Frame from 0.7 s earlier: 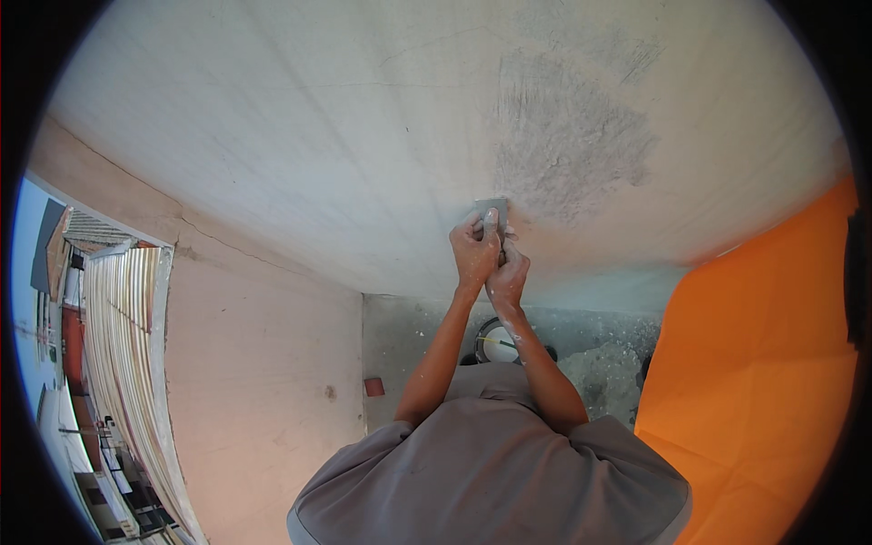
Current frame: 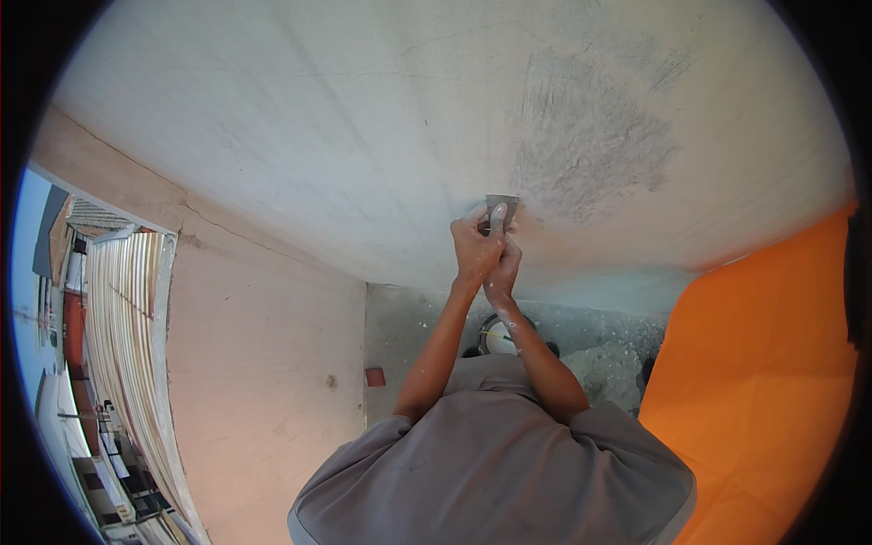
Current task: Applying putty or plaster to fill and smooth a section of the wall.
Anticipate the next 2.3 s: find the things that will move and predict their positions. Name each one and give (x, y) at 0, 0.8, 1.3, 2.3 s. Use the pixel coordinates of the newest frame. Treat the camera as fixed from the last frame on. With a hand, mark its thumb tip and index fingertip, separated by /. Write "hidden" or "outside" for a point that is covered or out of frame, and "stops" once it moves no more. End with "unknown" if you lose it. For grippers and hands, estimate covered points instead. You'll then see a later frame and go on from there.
metal putty knife: (500, 218) (514, 224) (513, 225) (557, 267)
left hand: (504, 207)/(508, 213) (502, 205)/(518, 222) (500, 210)/(512, 226) (473, 245)/(474, 236)
right hand: (486, 238)/(480, 239) (510, 231)/(512, 249) (508, 229)/(503, 251) (559, 273)/(546, 272)

